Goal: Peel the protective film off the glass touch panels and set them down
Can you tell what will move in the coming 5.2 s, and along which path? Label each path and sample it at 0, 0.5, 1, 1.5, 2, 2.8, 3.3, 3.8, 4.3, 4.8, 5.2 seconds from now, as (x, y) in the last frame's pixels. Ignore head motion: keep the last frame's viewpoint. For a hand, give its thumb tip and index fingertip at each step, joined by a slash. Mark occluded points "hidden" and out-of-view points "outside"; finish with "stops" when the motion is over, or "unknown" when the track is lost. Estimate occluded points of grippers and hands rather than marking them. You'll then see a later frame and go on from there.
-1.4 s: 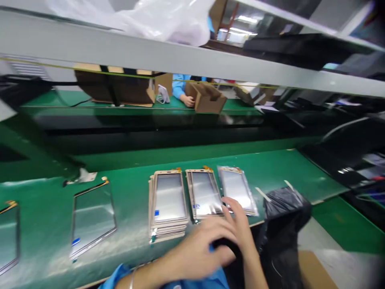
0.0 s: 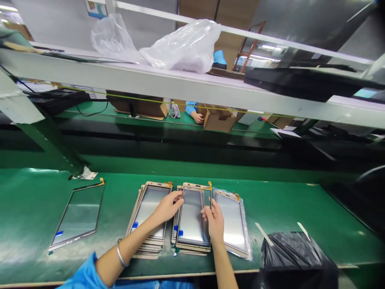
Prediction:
black-framed glass touch panel: (194, 215) (191, 213) (190, 212) (167, 239) (140, 255) (129, 274) (127, 262) (135, 269) (150, 264) (171, 227) (159, 223)
tan adhesive backing strip: hidden hidden hidden (180, 196) (162, 208) (168, 243) (214, 234) (185, 208) (238, 277) outside hidden
left hand: (183, 201)/(185, 194) (184, 201)/(184, 192) (185, 192)/(184, 186) (160, 234)/(173, 229) (129, 249)/(146, 233) (132, 270)/(149, 256) (128, 246)/(142, 240) (131, 268)/(147, 263) (158, 257)/(168, 250) (166, 226)/(171, 209) (149, 222)/(155, 203)
right hand: (207, 206)/(209, 199) (203, 203)/(209, 200) (202, 195)/(203, 200) (205, 204)/(187, 219) (177, 217)/(175, 227) (166, 224)/(165, 230) (222, 233)/(226, 240) (170, 234)/(171, 240) (201, 276)/(194, 281) outside (189, 271)/(186, 272)

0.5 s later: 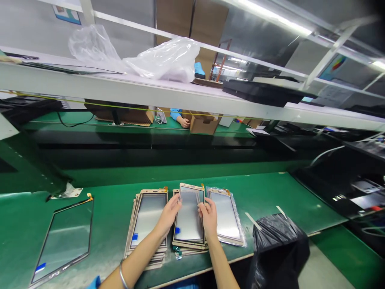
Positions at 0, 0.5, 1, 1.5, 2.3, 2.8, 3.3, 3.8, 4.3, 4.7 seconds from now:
black-framed glass touch panel: (191, 214) (189, 213) (172, 242) (148, 264) (141, 286) (136, 274) (146, 278) (161, 269) (174, 230) (164, 227)
tan adhesive backing strip: hidden hidden (180, 198) (165, 212) (177, 243) (219, 224) (188, 208) (241, 261) outside hidden
left hand: (184, 202)/(182, 195) (183, 194)/(181, 189) (167, 237)/(177, 231) (138, 258)/(151, 241) (144, 279)/(158, 263) (137, 256)/(148, 248) (143, 277)/(157, 269) (169, 259)/(175, 252) (170, 230)/(171, 213) (154, 228)/(157, 209)
right hand: (201, 202)/(205, 199) (199, 195)/(200, 199) (205, 201)/(190, 218) (181, 218)/(179, 229) (173, 225)/(172, 232) (225, 221)/(229, 226) (177, 235)/(179, 240) (212, 265)/(206, 273) outside (199, 266)/(196, 268)

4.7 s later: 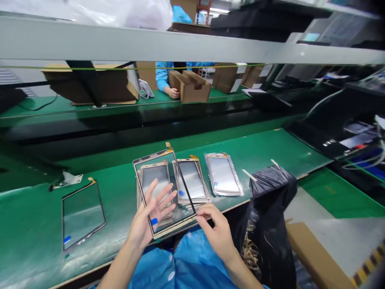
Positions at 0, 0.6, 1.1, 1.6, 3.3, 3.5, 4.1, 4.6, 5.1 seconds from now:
black-framed glass touch panel: (165, 193) (151, 195) (147, 197) (137, 189) outside outside hidden hidden hidden
black-framed glass touch panel: (223, 174) (223, 174) (223, 174) (223, 174) (223, 174) (223, 174) (223, 174) (223, 170) (229, 168)
clear protective plastic film: (223, 174) (223, 174) (223, 174) (223, 174) (223, 174) (223, 174) (223, 174) (223, 170) (229, 168)
left hand: (155, 195)/(156, 179) (148, 197)/(154, 185) (141, 202)/(143, 186) (138, 198)/(131, 183) outside (38, 221)/(35, 215) (217, 175)/(216, 169) (215, 166)/(212, 165) (222, 159)/(221, 157)
right hand: (201, 216)/(199, 217) (169, 212)/(169, 219) (194, 180)/(193, 182) (183, 202)/(182, 206) unknown

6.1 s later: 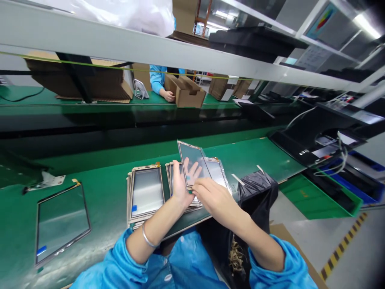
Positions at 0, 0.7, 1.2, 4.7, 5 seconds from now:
black-framed glass touch panel: (194, 165) (189, 168) (174, 200) (168, 211) (174, 220)
clear protective plastic film: (194, 165) (189, 168) (179, 181) (244, 238) (243, 237)
left hand: (174, 161)/(189, 158) (184, 185)/(177, 167) (160, 206)/(160, 202) (164, 209)/(163, 196) (169, 217)/(167, 205)
right hand: (196, 191)/(193, 194) (200, 158)/(201, 160) (220, 153)/(221, 156) (248, 278)/(250, 279) (236, 243)/(236, 251)

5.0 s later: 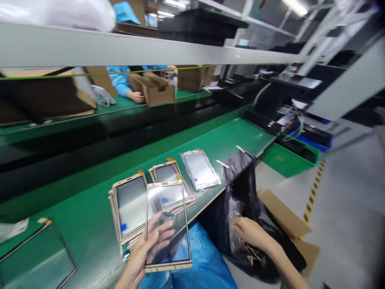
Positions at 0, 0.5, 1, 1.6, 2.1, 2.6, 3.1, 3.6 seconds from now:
black-framed glass touch panel: (167, 226) (153, 239) (145, 241) (139, 262) (139, 266) (141, 267) stops
left hand: (159, 227)/(158, 214) (142, 252)/(150, 231) (133, 256)/(143, 235) (131, 275)/(145, 246) (130, 281)/(144, 250) (132, 280)/(147, 250) (131, 276)/(145, 249) (132, 279)/(146, 251)
right hand: (231, 224)/(233, 231) (173, 176)/(170, 181) (159, 193)/(167, 204) (147, 209)/(145, 211) (148, 211)/(152, 216) (152, 208)/(149, 206) (144, 213)/(153, 214) (150, 213)/(151, 217)

